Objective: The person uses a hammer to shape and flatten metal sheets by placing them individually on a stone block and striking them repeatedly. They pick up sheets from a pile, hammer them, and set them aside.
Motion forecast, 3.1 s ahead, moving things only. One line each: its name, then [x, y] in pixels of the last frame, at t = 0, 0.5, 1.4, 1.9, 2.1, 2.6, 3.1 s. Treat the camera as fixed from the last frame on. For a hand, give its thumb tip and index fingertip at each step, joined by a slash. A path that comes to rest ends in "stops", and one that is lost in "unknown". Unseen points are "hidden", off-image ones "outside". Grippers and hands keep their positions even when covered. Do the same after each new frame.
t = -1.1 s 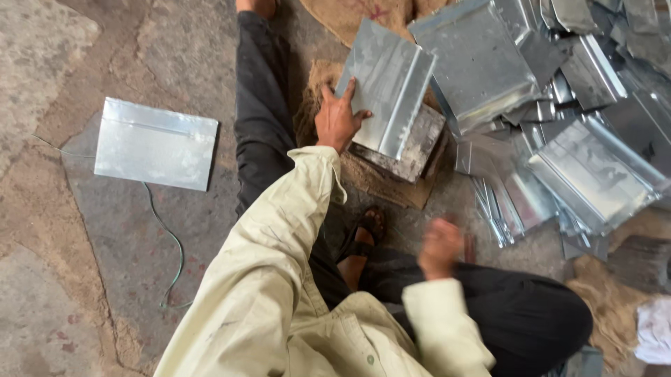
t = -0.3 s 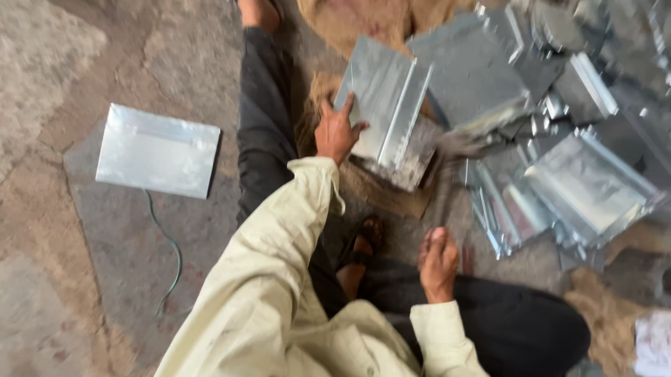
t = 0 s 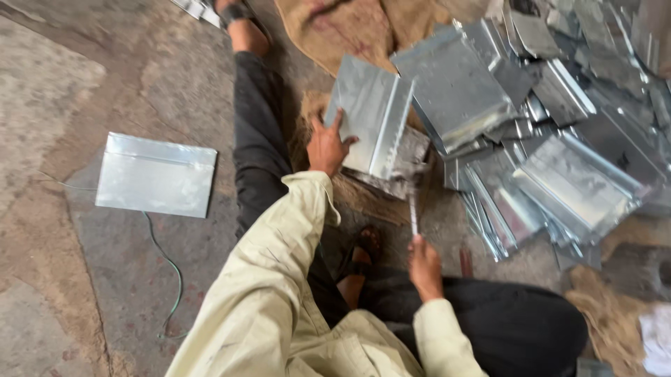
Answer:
metal hammer: [413, 207] [430, 207] [442, 217] [437, 209] [441, 197] [387, 207] [381, 191]
ridged metal sheet with black logo: [369, 116] [370, 170] [401, 159] [362, 142] [355, 130] [357, 120] [362, 111]
left hand: [358, 139]/[339, 106] [342, 171]/[319, 157] [328, 162]/[312, 149] [324, 185]/[322, 177] [309, 158]/[305, 159] [327, 130]/[305, 145] [331, 115]/[305, 130]
right hand: [418, 232]/[410, 245] [427, 233]/[415, 248] [449, 236]/[424, 247] [428, 237]/[414, 250] [427, 236]/[415, 244] [389, 232]/[387, 235] [378, 215]/[386, 203]

